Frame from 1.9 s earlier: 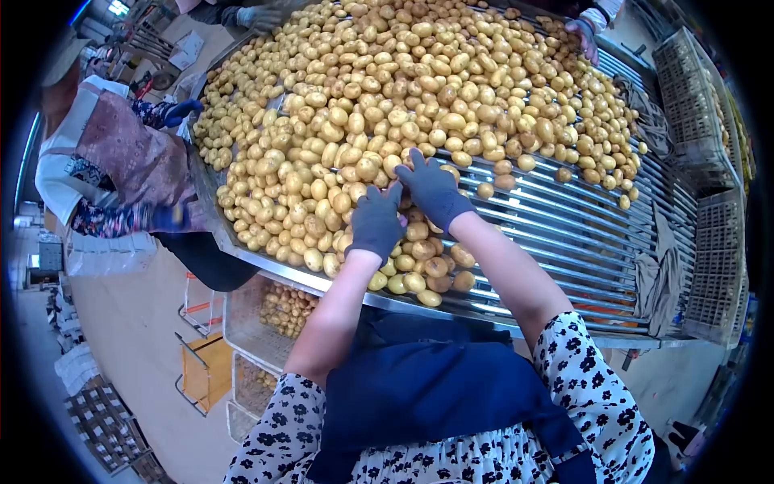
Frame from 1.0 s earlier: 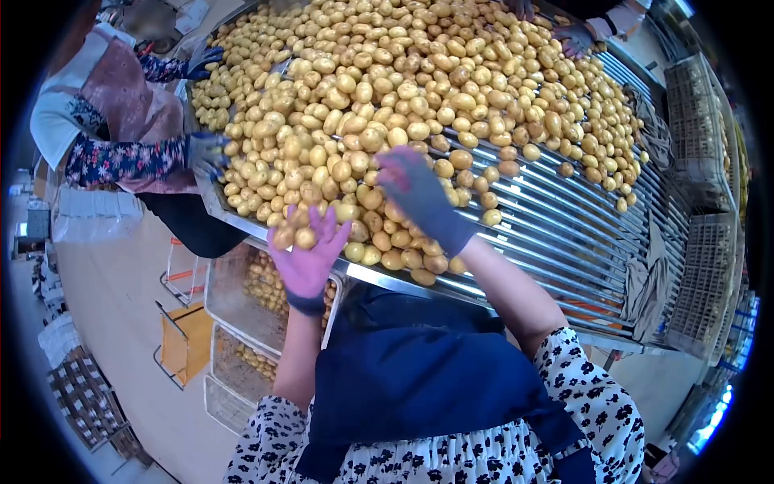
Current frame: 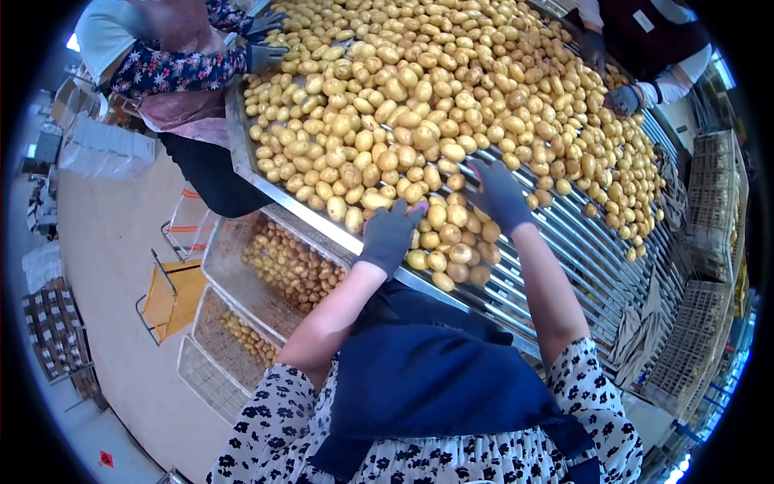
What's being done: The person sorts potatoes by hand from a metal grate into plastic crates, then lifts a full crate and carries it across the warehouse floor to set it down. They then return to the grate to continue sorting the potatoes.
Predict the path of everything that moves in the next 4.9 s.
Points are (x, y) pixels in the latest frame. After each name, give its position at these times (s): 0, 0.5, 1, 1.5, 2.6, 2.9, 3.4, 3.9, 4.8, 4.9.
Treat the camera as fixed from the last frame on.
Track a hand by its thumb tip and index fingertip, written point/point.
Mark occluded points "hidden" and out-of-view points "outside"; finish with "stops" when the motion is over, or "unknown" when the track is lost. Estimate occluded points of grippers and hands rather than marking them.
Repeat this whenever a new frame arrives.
handful of brownish potatoes: hidden hidden hidden hidden (441, 192) (352, 263) hidden hidden hidden hidden
brownish potato: hidden hidden hidden hidden (495, 253) (495, 253) (493, 254) (516, 264) hidden hidden
left hand: (407, 231)/(414, 208) (303, 264)/(308, 246) (298, 211)/(297, 199) (359, 161)/(358, 150) (435, 169)/(456, 168) (351, 254)/(351, 237) (269, 272)/(264, 262) (471, 261)/(483, 240) (425, 255)/(425, 235) (423, 248)/(424, 229)
right hand: (480, 191)/(472, 163) (338, 281)/(322, 250) (519, 209)/(522, 202) (535, 182)/(539, 184) (494, 206)/(498, 198) (426, 227)/(423, 196) (505, 257)/(501, 237) (512, 273)/(521, 251) (489, 269)/(494, 251) (478, 257)/(482, 237)

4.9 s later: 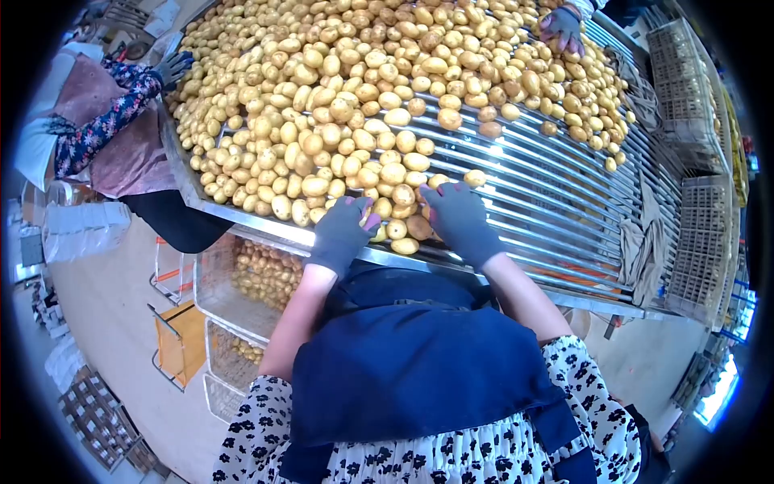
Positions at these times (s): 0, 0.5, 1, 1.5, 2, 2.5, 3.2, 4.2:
handful of yellow potatoes: (368, 218) (324, 221) (260, 284) hidden hidden hidden hidden hidden
left hand: (371, 218)/(367, 199) (310, 212)/(324, 192) (267, 281)/(265, 257) (287, 221)/(254, 201) (306, 144)/(290, 123) (324, 31)/(321, 32) (361, 40)/(371, 24) (218, 279)/(235, 262)
right hand: (431, 211)/(428, 189) (423, 210)/(418, 199) (264, 302)/(245, 270) (465, 205)/(480, 169) (307, 141)/(314, 107) (421, 47)/(423, 38) (374, 47)/(376, 41) (237, 272)/(229, 259)

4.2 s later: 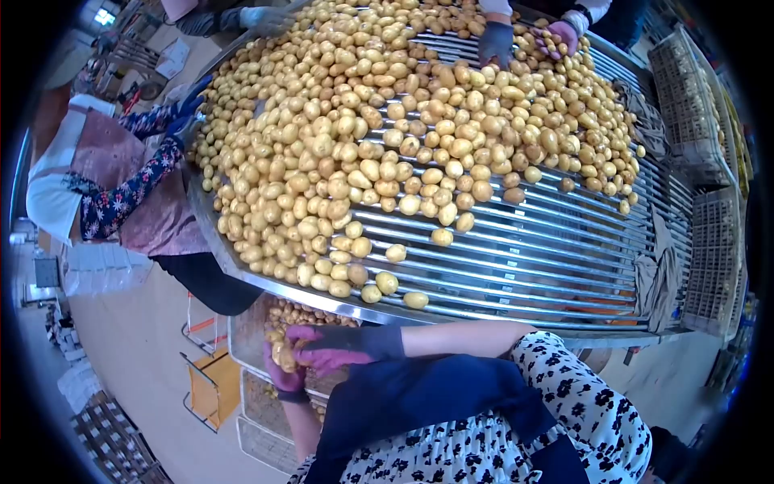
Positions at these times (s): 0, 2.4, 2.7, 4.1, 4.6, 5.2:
left hand: (266, 346)/(281, 330) (288, 338)/(298, 320) (261, 352)/(271, 345) (417, 219)/(412, 205) (483, 138)/(471, 126) (373, 269)/(381, 257)
right hand: (301, 359)/(286, 342) (307, 355)/(290, 332) (430, 211)/(423, 199) (472, 216)/(473, 198) (636, 183)/(640, 174) (458, 182)/(462, 152)

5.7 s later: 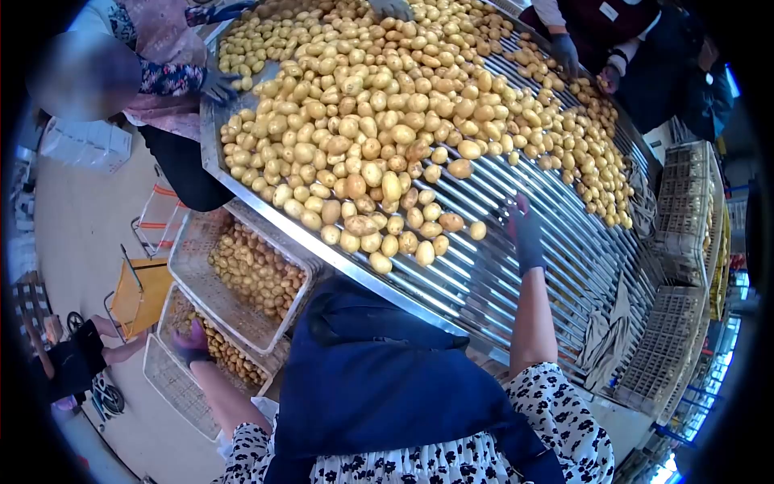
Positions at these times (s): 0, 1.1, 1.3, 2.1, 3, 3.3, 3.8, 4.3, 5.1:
yellow potato: hidden hidden hidden hidden (304, 238) (256, 259) (240, 304) hidden hidden
left hand: (188, 316)/(185, 315) (370, 215)/(372, 207) (370, 214)/(375, 205) (225, 270)/(244, 253) (294, 220)/(313, 213) (250, 265)/(250, 248) (221, 299)/(233, 288) (248, 252)/(245, 237) (388, 243)/(389, 223)
right hand: (504, 205)/(508, 195) (427, 153)/(426, 140) (425, 170)/(433, 148) (359, 184)/(353, 167) (367, 228)/(366, 221) (367, 230)/(363, 218) (270, 301)/(249, 275) (457, 251)/(483, 236) (425, 194)/(443, 178)

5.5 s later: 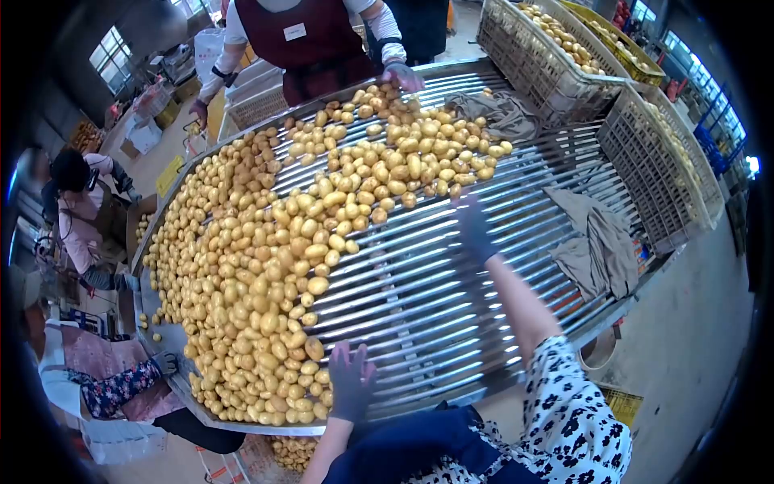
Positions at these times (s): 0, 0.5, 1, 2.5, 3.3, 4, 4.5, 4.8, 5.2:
oblong yellow potato: hidden hidden hidden hidden (227, 419) outside hidden hidden hidden
left hand: (370, 366)/(362, 348) (385, 335)/(371, 316) (384, 336)/(371, 319) (368, 406)/(355, 390) (239, 435)/(219, 409) outside (221, 468)/(210, 470) (353, 396)/(340, 376) (369, 339)/(352, 320)
right hand: (452, 212)/(458, 197) (461, 153)/(463, 146) (317, 237)/(314, 220) (361, 382)/(347, 362) (240, 434)/(208, 391) (255, 447)/(226, 429) (290, 394)/(279, 368) (345, 337)/(342, 317) (515, 232)/(525, 209)

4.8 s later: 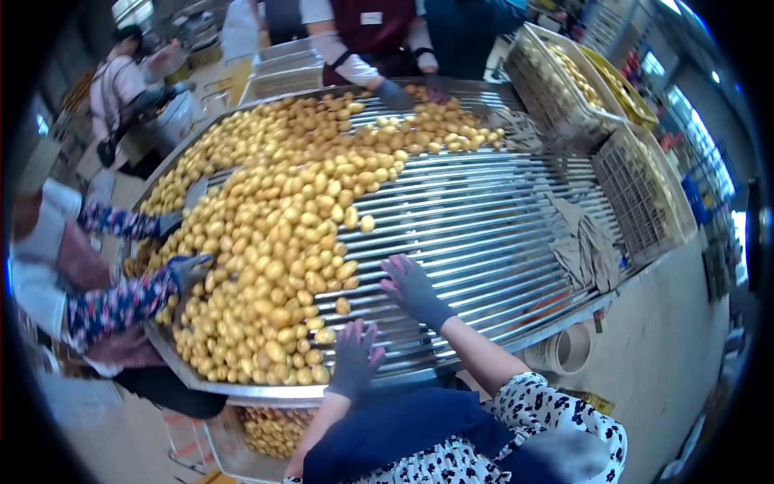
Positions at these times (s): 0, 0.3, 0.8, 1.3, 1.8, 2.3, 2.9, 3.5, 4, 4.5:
gray-beige cloth rag: (583, 246) (583, 246) (579, 245) (412, 165) (369, 257) (487, 275) (469, 265) stops
left hand: (380, 352)/(371, 328) (395, 298)/(382, 277) (395, 297)/(382, 277) (393, 291)/(381, 272) (404, 311)/(393, 308) (334, 351)/(311, 340) (229, 315)/(218, 307) (239, 387)/(223, 381) (262, 369)/(251, 362) (299, 341)/(293, 331)
right hand: (385, 285)/(386, 265) (523, 222)/(533, 205) (590, 231)/(595, 223) (410, 161)/(410, 149) (359, 262)/(341, 241) (478, 235)/(480, 206) (305, 273)/(282, 267) (319, 271)/(293, 255) (310, 276)/(290, 257) (305, 280)/(292, 254)

